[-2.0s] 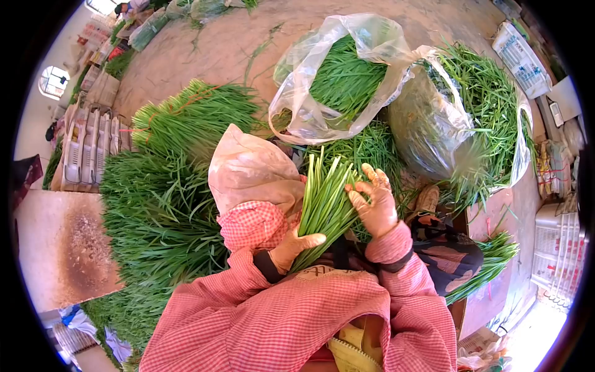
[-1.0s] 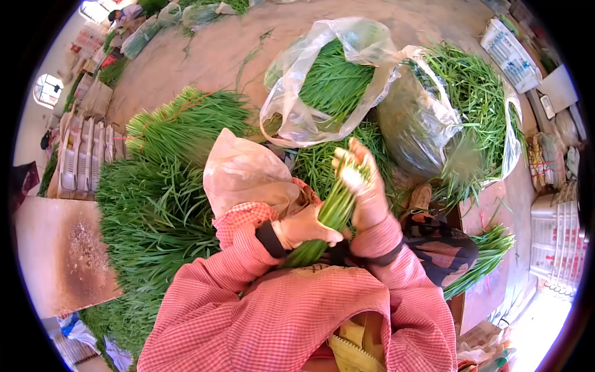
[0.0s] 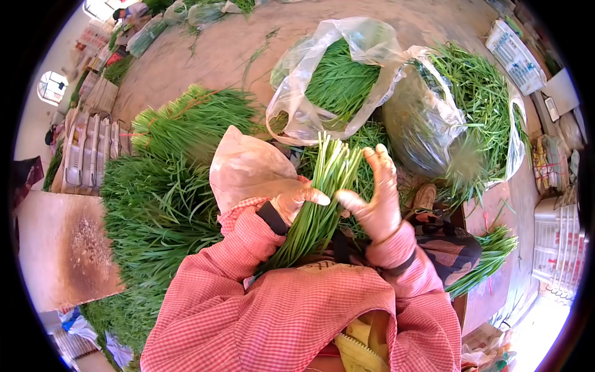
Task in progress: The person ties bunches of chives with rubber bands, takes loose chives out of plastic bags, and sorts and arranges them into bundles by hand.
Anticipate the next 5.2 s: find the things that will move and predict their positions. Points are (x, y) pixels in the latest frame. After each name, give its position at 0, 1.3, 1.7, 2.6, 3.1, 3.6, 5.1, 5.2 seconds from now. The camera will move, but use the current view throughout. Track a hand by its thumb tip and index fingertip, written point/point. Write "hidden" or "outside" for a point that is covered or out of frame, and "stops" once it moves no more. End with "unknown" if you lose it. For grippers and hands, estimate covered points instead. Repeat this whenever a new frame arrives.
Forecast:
small bunch of chives: (321, 200) (330, 206) (333, 207) (353, 158) (359, 144) (381, 186) hidden hidden
left hand: (325, 200)/(348, 194) (334, 224)/(352, 207) (336, 223)/(356, 206) (383, 109)/(387, 98) (360, 104)/(361, 73) (369, 69)/(387, 93) (285, 95)/(278, 95) (259, 69)/(264, 73)
right hand: (342, 189)/(373, 148) (449, 140)/(442, 137) (376, 212)/(358, 192) (402, 108)/(397, 67) (397, 184)/(450, 137) (366, 222)/(366, 206) (380, 157)/(378, 113) (366, 142)/(358, 99)

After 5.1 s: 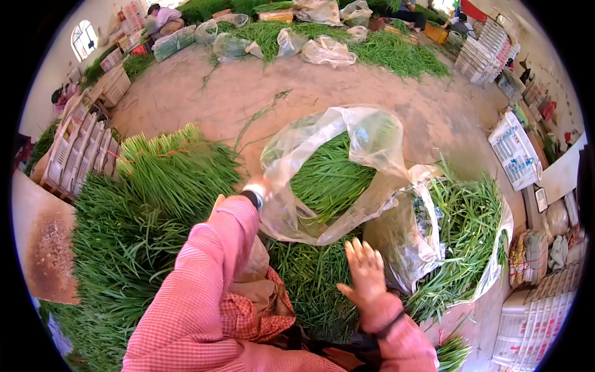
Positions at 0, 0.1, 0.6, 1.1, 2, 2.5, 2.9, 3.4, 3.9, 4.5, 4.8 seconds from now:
clear plastic bag of chives: (330, 175) (323, 168) (299, 148) (288, 142) (331, 159) stops
thick bunch of chives: hidden hidden hidden hidden (353, 145) (333, 165) (321, 170) (347, 166) (437, 348) (376, 301) (378, 291)
left hand: (271, 182)/(264, 178) (251, 147)/(255, 153) (236, 151)/(247, 149) (221, 140)/(226, 136) (331, 175)/(307, 134) (332, 178)/(330, 158) (319, 177)/(319, 163) (338, 196)/(340, 154) (374, 364)/(436, 246) (375, 299)/(393, 300) (327, 348)/(345, 311)
right hand: (344, 283)/(354, 243) (336, 259)/(340, 217) (309, 169)/(306, 148) (291, 133)/(289, 125) (343, 162)/(349, 148) (378, 131)/(385, 119) (360, 139)/(375, 127) (329, 158)/(340, 143) (481, 310)/(509, 242) (362, 312)/(389, 280) (371, 311)/(383, 288)

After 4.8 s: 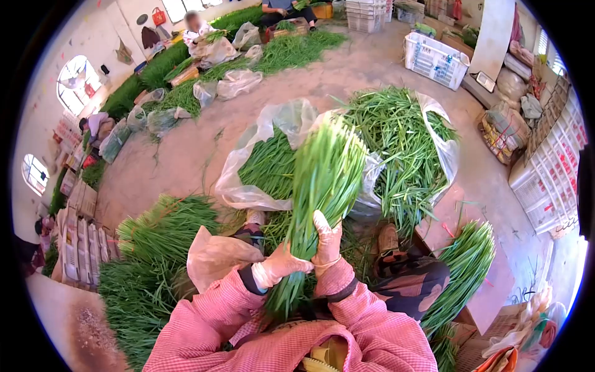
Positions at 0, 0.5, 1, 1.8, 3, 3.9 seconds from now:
thick bunch of chives: (316, 200) (291, 213) (281, 193) (237, 197) (217, 209) (232, 228)
left hand: (311, 267)/(313, 235) (239, 258)/(242, 236) (212, 197)/(234, 170) (188, 173)/(211, 149) (163, 188)/(181, 172) (174, 198)/(198, 179)
right hand: (314, 212)/(321, 197) (362, 181)/(358, 176) (327, 228)/(311, 216) (314, 236)/(315, 212) (303, 250)/(308, 220) (362, 197)/(356, 195)

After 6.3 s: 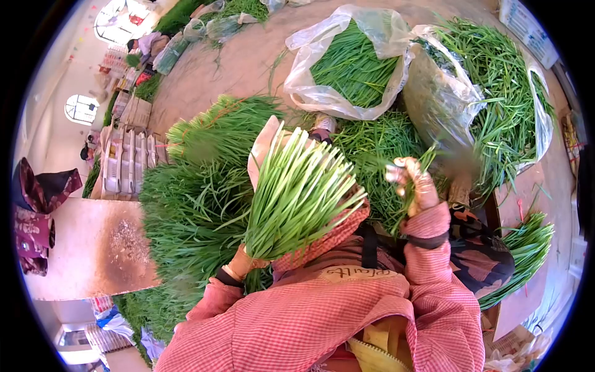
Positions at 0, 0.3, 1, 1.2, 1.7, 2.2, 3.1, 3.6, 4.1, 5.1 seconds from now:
thick bunch of chives: (296, 200) (313, 201) (288, 130) (299, 128) (292, 126) (298, 119) (311, 108) (331, 137) (364, 59) (376, 216)
left hand: (270, 258)/(271, 240) (255, 241)/(258, 227) (220, 107)/(254, 94) (239, 97)/(276, 88) (250, 94)/(283, 90) (252, 84)/(292, 75) (256, 70)/(300, 61) (272, 79)/(293, 68) (279, 50)/(297, 37) (338, 245)/(366, 193)
right hand: (399, 163)/(391, 163) (340, 190)/(330, 176) (424, 197)/(431, 182) (383, 169)/(410, 130) (420, 192)/(426, 175) (417, 149)/(411, 153) (428, 185)/(442, 155) (415, 178)/(395, 179) (392, 193)/(388, 179) (398, 155)/(360, 149)

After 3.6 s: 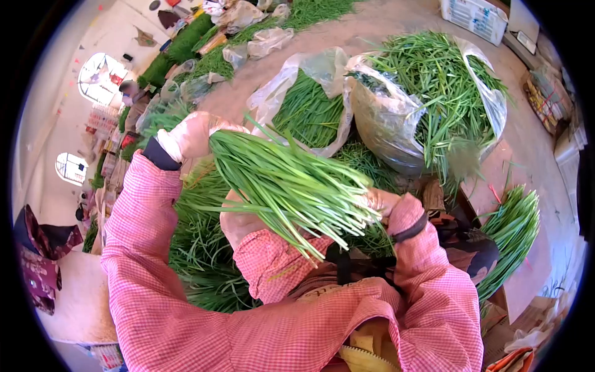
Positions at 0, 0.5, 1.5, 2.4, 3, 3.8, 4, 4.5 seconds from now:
thick bunch of chives: (279, 181) (289, 111) (331, 239) (321, 238) (324, 245) (320, 241) (321, 244) (309, 248)
left hand: (225, 144)/(239, 132) (224, 121)/(236, 107) (302, 269)/(321, 221) (305, 268)/(315, 249) (292, 285)/(319, 253) (311, 279)/(311, 243) (310, 279)/(310, 246) (288, 250)/(309, 243)
right hand: (356, 198)/(343, 204) (356, 218)/(352, 206) (341, 182)/(310, 186) (367, 224)/(371, 197) (348, 264)/(340, 249) (344, 227)/(340, 216) (390, 187)/(391, 184) (320, 243)/(329, 221)

